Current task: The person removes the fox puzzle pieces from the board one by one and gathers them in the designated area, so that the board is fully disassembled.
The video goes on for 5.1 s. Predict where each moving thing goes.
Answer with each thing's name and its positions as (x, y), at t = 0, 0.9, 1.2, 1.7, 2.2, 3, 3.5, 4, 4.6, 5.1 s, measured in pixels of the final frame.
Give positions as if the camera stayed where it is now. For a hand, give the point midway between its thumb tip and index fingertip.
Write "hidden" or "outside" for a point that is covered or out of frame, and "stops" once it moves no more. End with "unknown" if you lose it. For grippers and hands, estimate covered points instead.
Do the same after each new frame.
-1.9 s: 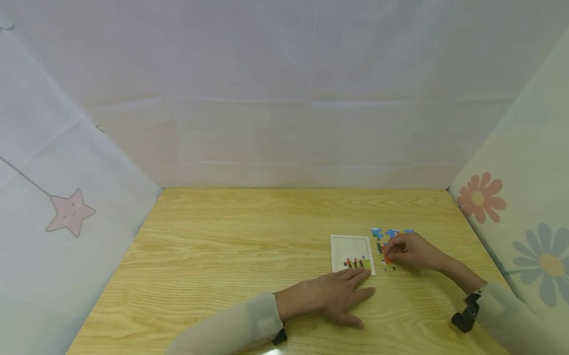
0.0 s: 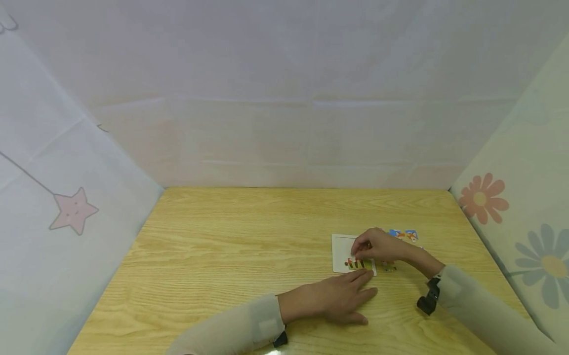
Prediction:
puzzle piece with fox legs: (354, 263) (355, 263) (355, 264) (355, 260) (365, 258) (388, 260) (401, 263) (406, 266) stops
right hand: (346, 258) (347, 259) (347, 259) (348, 255) (357, 252) (381, 255) (394, 258) (400, 262) stops

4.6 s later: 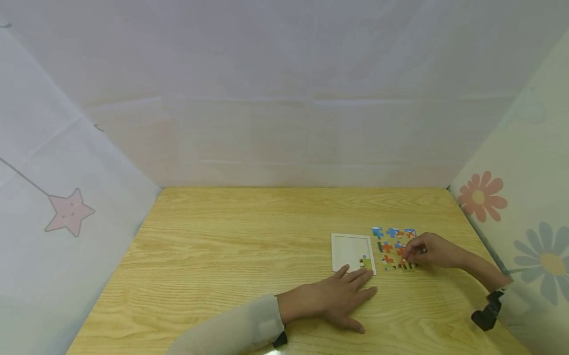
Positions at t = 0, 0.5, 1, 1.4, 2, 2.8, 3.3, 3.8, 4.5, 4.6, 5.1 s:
right hand: (399, 259) (399, 259) (386, 252) (370, 250) (359, 254) (358, 257) (357, 256) (357, 257) (358, 258) (358, 258) (365, 253)

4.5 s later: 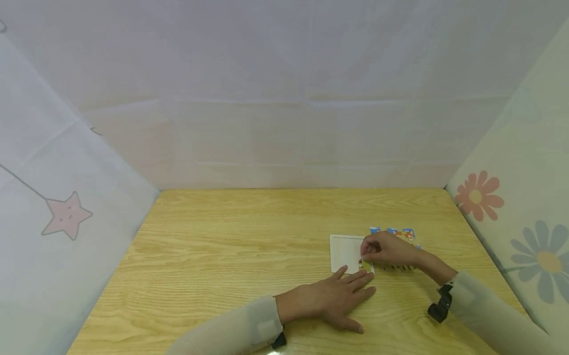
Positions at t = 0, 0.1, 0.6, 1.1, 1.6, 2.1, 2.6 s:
green corner puzzle piece: (365, 264) (365, 264) (371, 260) (388, 260) (405, 261) (417, 264) (424, 267)
right hand: (356, 258) (356, 258) (363, 253) (379, 252) (394, 253) (407, 256) (414, 260)

